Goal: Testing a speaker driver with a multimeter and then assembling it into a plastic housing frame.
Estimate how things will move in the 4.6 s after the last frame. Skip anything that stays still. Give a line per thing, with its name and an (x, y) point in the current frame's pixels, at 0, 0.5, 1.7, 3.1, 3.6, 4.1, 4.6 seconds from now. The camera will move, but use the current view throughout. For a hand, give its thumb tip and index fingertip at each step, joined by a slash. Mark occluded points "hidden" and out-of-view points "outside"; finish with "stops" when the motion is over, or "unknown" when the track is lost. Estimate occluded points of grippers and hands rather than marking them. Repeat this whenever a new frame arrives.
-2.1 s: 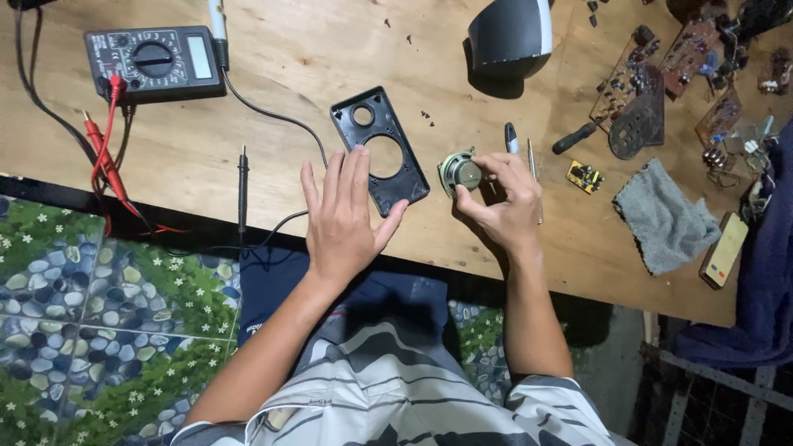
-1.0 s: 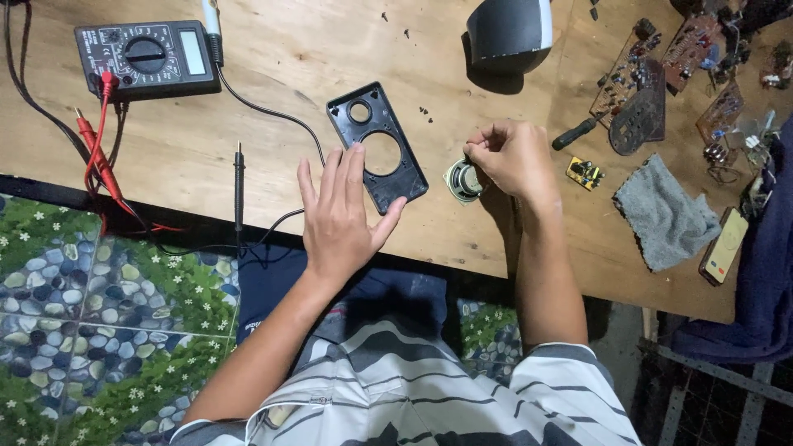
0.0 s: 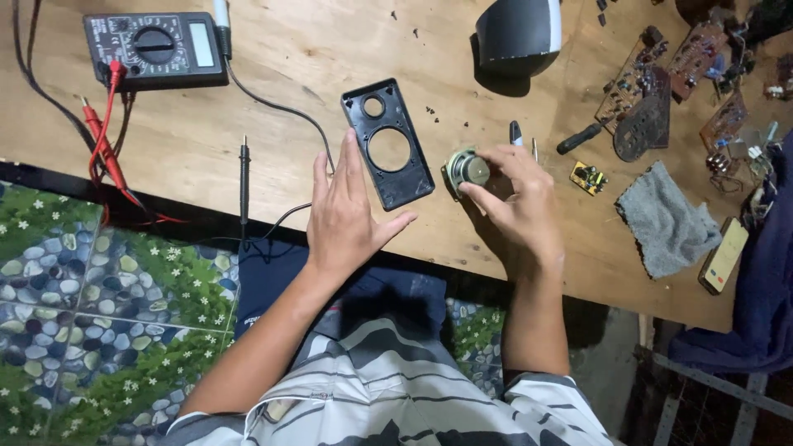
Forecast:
small round speaker driver: (467, 172) (390, 152) (390, 148) stops
left hand: (417, 214)/(352, 136) (413, 216)/(356, 138) (413, 206)/(363, 144) (409, 202)/(364, 146) (410, 203)/(377, 143) (416, 199)/(393, 143) (417, 198)/(393, 142)
right hand: (464, 185)/(477, 153) (390, 167)/(392, 131) (382, 160)/(397, 128) (381, 159)/(399, 127) (383, 164)/(406, 126) (404, 166)/(414, 147) (405, 164)/(414, 143)

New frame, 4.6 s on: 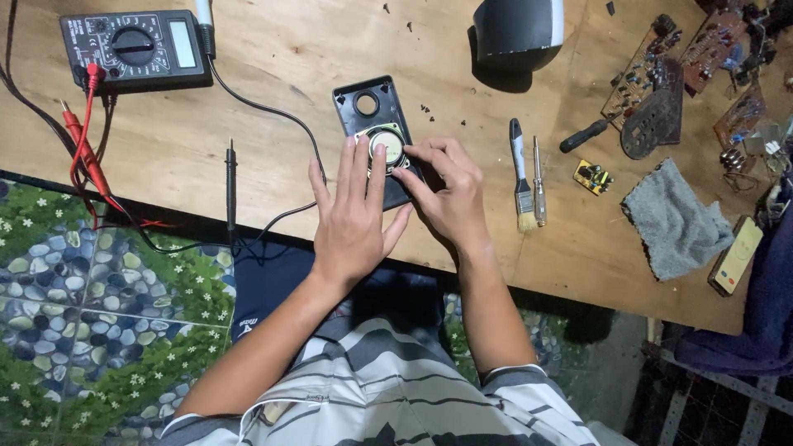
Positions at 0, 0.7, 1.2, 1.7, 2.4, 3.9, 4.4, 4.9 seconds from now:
left hand: (410, 202)/(383, 146) (404, 200)/(382, 149) (403, 200)/(385, 154) (398, 203)/(376, 184) (395, 203)/(379, 199) stops
right hand: (397, 168)/(405, 147) (398, 166)/(403, 146) (398, 166)/(403, 146) (376, 165)/(385, 128) (373, 161)/(382, 131) (375, 159)/(386, 137) (385, 161)/(403, 138) (374, 163)/(393, 133)

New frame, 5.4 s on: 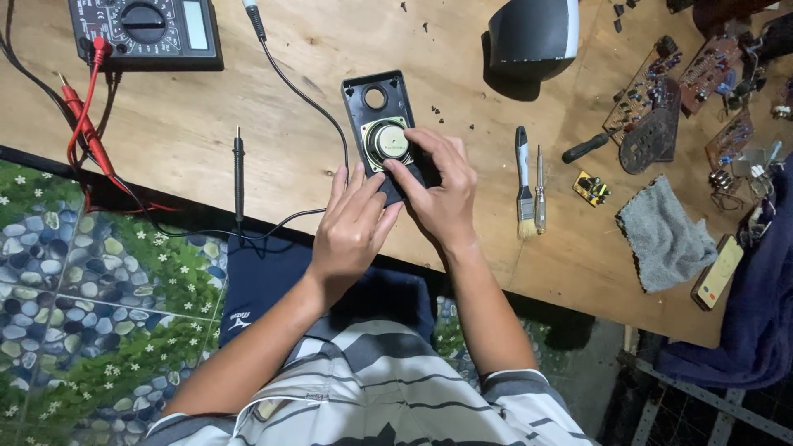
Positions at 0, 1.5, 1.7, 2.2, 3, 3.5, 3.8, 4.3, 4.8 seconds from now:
left hand: (403, 204)/(387, 197) (408, 195)/(392, 165) (411, 182)/(392, 144) (393, 187)/(381, 125) (397, 186)/(406, 136) stops
right hand: (386, 159)/(407, 133) (393, 160)/(408, 137) (390, 161)/(410, 138) (388, 163)/(409, 137) (482, 126)/(488, 110) (441, 114)/(444, 111) (443, 120)/(447, 120) (441, 120)/(441, 121) (440, 127)/(437, 121)

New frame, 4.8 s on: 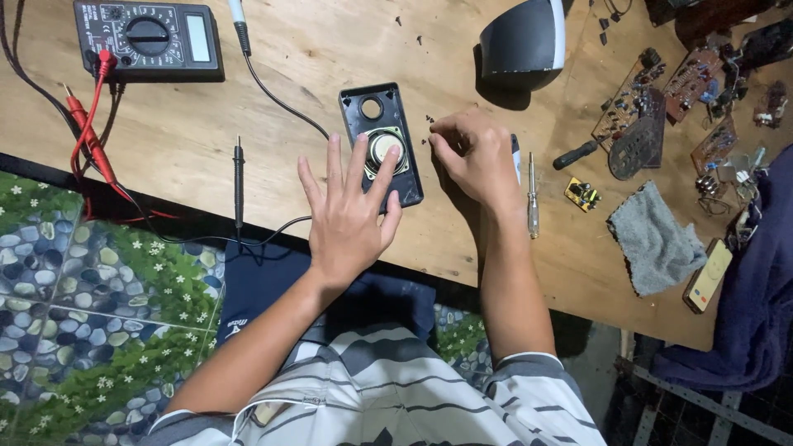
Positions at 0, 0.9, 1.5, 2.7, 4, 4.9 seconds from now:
clear-handled screwdriver: (533, 195) (529, 192) (528, 155) (445, 127) (431, 113) (489, 121)
right hand: (435, 135)/(431, 129) (519, 206)/(536, 193) (525, 158)/(529, 146) (433, 127)/(438, 124) (408, 105)/(429, 114) (476, 119)/(487, 113)

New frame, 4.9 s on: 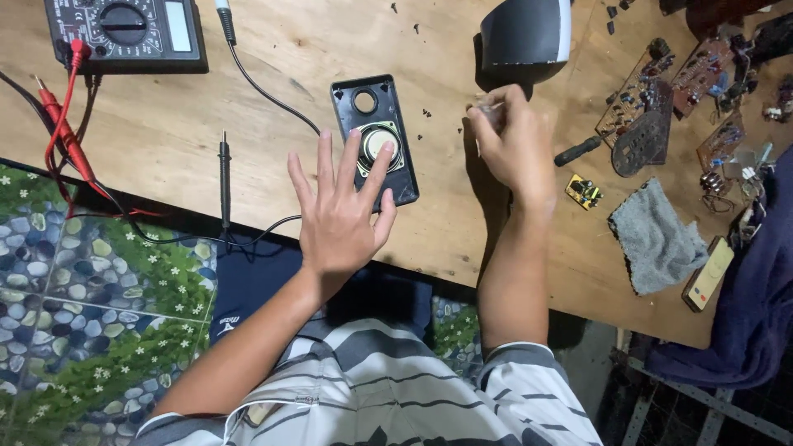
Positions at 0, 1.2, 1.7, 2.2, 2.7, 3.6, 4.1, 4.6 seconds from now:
clear-handled screwdriver: (488, 114) hidden (485, 132) stops
tiny black screw: (426, 113) (424, 115) (396, 120) (386, 125) (384, 126) (386, 123) hidden hidden
right hand: (475, 111)/(486, 105) (427, 114)/(426, 114) (402, 119)/(398, 115) (392, 127)/(389, 122) (395, 126)/(392, 123) (396, 117)/(393, 123) (389, 121)/(395, 120) (389, 113)/(388, 110)

